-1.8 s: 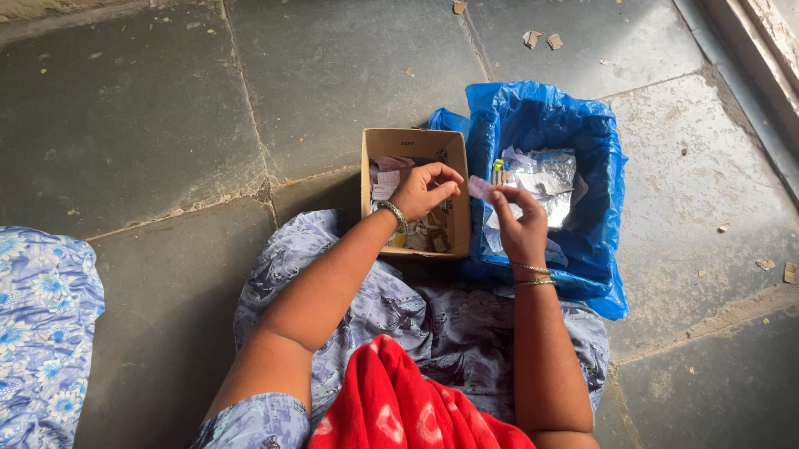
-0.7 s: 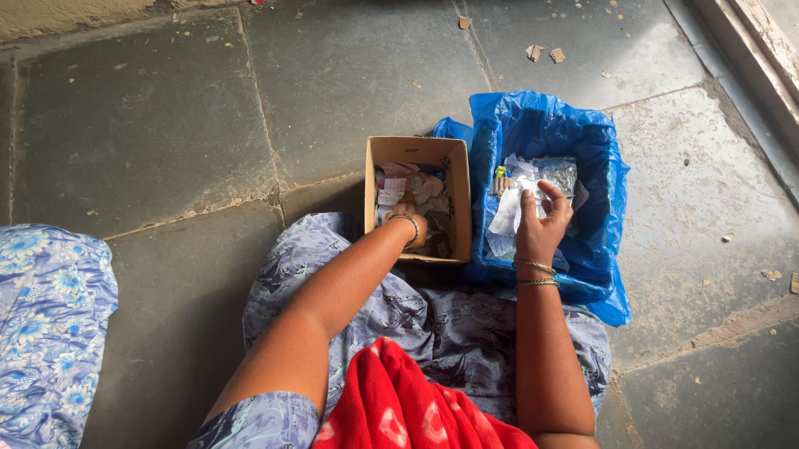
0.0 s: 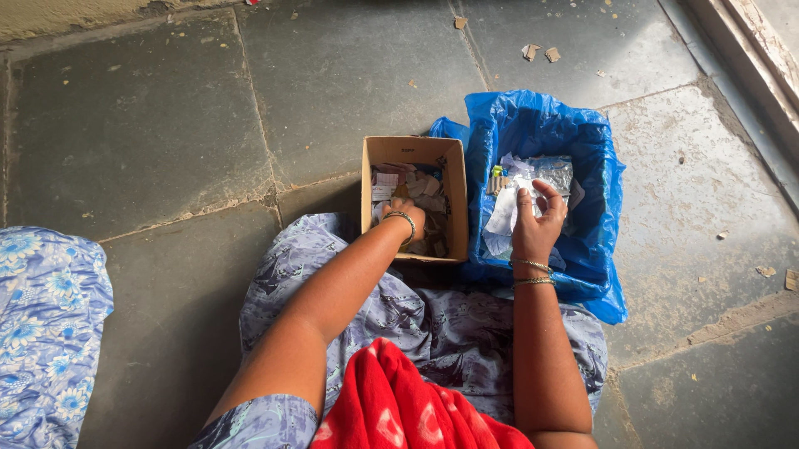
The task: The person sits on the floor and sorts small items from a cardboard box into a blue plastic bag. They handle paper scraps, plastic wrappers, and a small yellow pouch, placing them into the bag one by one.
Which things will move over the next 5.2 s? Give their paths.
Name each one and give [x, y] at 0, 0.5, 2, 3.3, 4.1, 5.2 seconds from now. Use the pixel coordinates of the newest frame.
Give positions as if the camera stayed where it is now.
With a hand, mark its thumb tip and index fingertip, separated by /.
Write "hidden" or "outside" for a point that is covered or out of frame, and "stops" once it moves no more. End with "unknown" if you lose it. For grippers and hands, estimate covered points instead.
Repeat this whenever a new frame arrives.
green and white packet piece: hidden [442, 190] [474, 200] [494, 180] [497, 186] [497, 186]
tiny white scrap: hidden hidden hidden [429, 166] [474, 186] hidden
left hand: [418, 234]/[417, 222] [448, 196]/[451, 175] [464, 202]/[468, 197] [426, 158]/[428, 158] [452, 191]/[453, 174] [437, 234]/[421, 221]
right hand: [522, 190]/[535, 184] [501, 193]/[508, 182] [473, 211]/[474, 204] [500, 195]/[500, 188] [484, 202]/[478, 189] [505, 194]/[510, 183]

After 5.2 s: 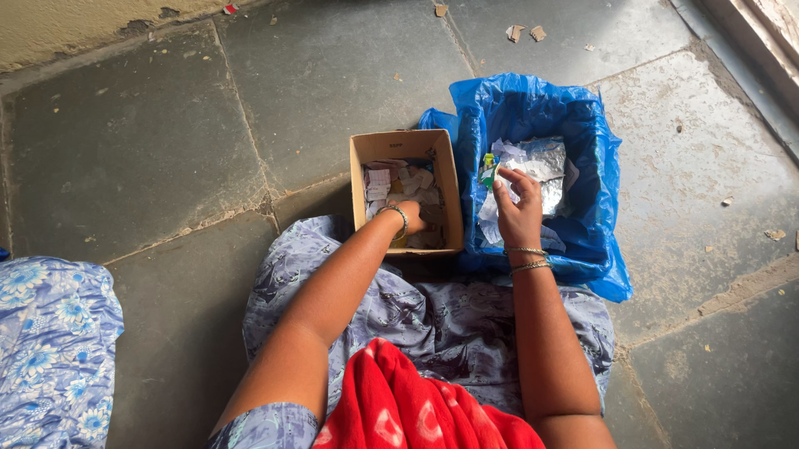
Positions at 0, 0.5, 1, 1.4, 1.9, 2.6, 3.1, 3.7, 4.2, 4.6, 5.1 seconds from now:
rounded white card piece: hidden [434, 191] [465, 188] [470, 186] [468, 186] [461, 192] [494, 169] [538, 174] stops
white paper strip: hidden hidden hidden hidden hidden hidden hidden hidden hidden [426, 190] [455, 190]
left hand: [433, 229]/[416, 216] [425, 176]/[419, 167] [434, 171]/[444, 173] [441, 184]/[447, 179] [438, 181]/[444, 181] [438, 186]/[447, 187] [433, 183]/[426, 171] [401, 216]/[400, 199] [405, 196]/[413, 195] [417, 171]/[410, 167] [444, 182]/[437, 168]
right hand: [495, 183]/[499, 172] [494, 184]/[497, 173] [481, 191]/[481, 188] [486, 190]/[486, 187] [482, 193]/[484, 189] [477, 195]/[480, 191] [511, 179]/[515, 175] [545, 177]/[573, 170] [541, 175]/[556, 170] [530, 176]/[540, 169] [467, 196]/[476, 187]

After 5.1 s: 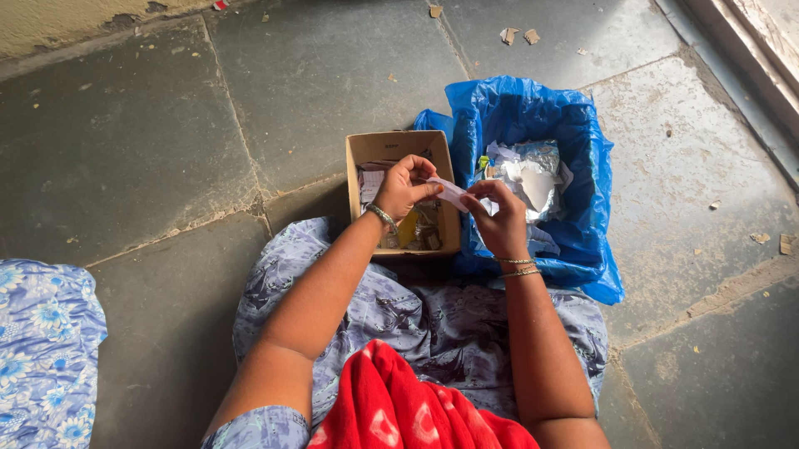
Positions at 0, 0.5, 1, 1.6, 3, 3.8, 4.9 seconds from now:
white paper strip: [451, 193] [489, 204] stops
small clear plastic wrapper: hidden hidden hidden [456, 190] [466, 205] hidden hidden
flat yellow pouch: [407, 228] [407, 228] [407, 228] [407, 228] [407, 228] [407, 228] [416, 207]
left hand: [439, 186]/[433, 171] [404, 239]/[404, 237] [430, 183]/[431, 178] [435, 187]/[434, 180] [450, 210]/[433, 198] [414, 196]/[401, 184] [410, 187]/[409, 179]
right hand: [462, 199]/[471, 190] [527, 185]/[538, 176] [520, 182]/[530, 175] [465, 206]/[478, 166] [481, 192]/[478, 197] [516, 189]/[526, 177] [504, 188]/[511, 180]

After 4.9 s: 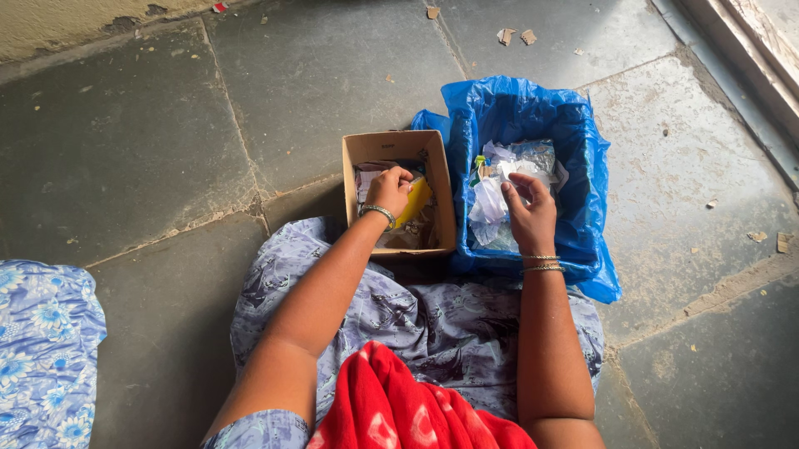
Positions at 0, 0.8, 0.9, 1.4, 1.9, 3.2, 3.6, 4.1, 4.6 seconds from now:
flat yellow pouch: [415, 201] [452, 202] [460, 204] [464, 208] [462, 208] [458, 216] [463, 210] [459, 213] [458, 216]
left hand: [410, 185]/[409, 177] [439, 182]/[446, 180] [436, 185]/[449, 187] [444, 205]/[453, 201] [441, 201]/[448, 198] [443, 201]/[448, 198] [440, 200]/[450, 196] [443, 206]/[448, 203] [446, 213]/[454, 210]
right hand: [503, 185]/[510, 178] [476, 194]/[473, 186] [483, 194]/[479, 184] [484, 195]/[482, 185] [479, 192]/[481, 184] [476, 200]/[473, 192] [483, 193]/[480, 187] [479, 196]/[476, 188] [479, 196]/[473, 192]

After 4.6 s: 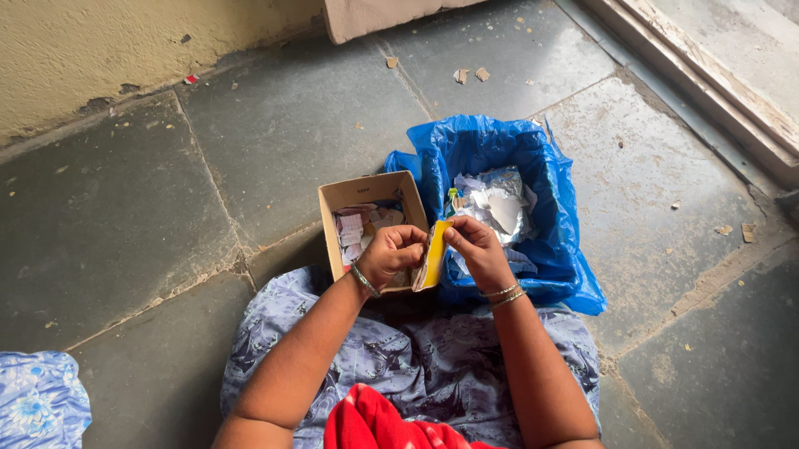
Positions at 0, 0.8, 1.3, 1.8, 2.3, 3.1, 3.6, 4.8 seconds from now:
flat yellow pouch: [432, 254] [491, 215] stops
left hand: [420, 253]/[428, 248] [388, 250]/[381, 233] [384, 283]/[390, 272] [388, 274]/[389, 269] [415, 232]/[402, 213] [404, 224]/[403, 208] [388, 283]/[389, 277] [417, 236]/[419, 229]
right hand: [449, 233]/[443, 229] [489, 222]/[508, 203] [482, 219]/[494, 205] [482, 219]/[492, 207] [460, 224]/[464, 214] [474, 220]/[477, 206] [459, 229]/[460, 219] [453, 232]/[455, 231]

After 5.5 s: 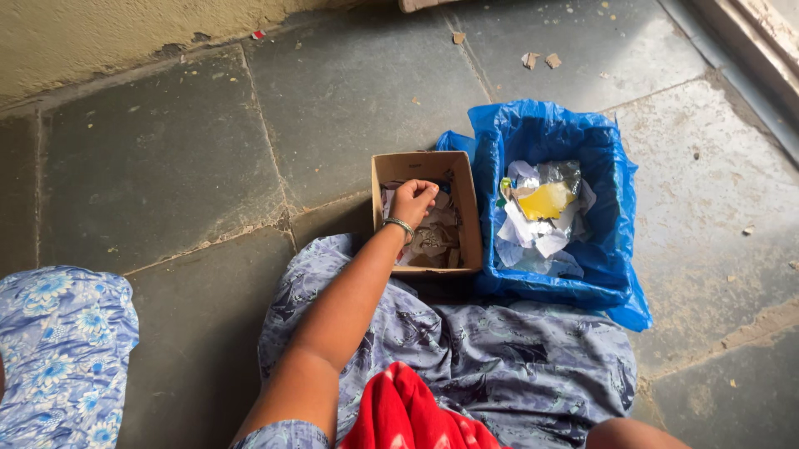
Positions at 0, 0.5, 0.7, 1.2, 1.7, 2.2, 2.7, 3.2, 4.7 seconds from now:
small white paper scrap: hidden hidden hidden hidden hidden [464, 197] [523, 193] hidden hidden
left hand: [436, 188]/[435, 190] [437, 238]/[436, 218] [425, 243]/[428, 225] [438, 237]/[439, 215] [442, 237]/[441, 208] [448, 213]/[454, 199] outside/[532, 447] [476, 308]/[475, 260] [440, 195]/[437, 182]
right hand: outside outside outside/[776, 432] [534, 186]/[534, 185] [510, 190]/[510, 189] [473, 209]/[489, 181] [513, 191]/[523, 183] [499, 194]/[504, 187] [484, 198]/[488, 189]

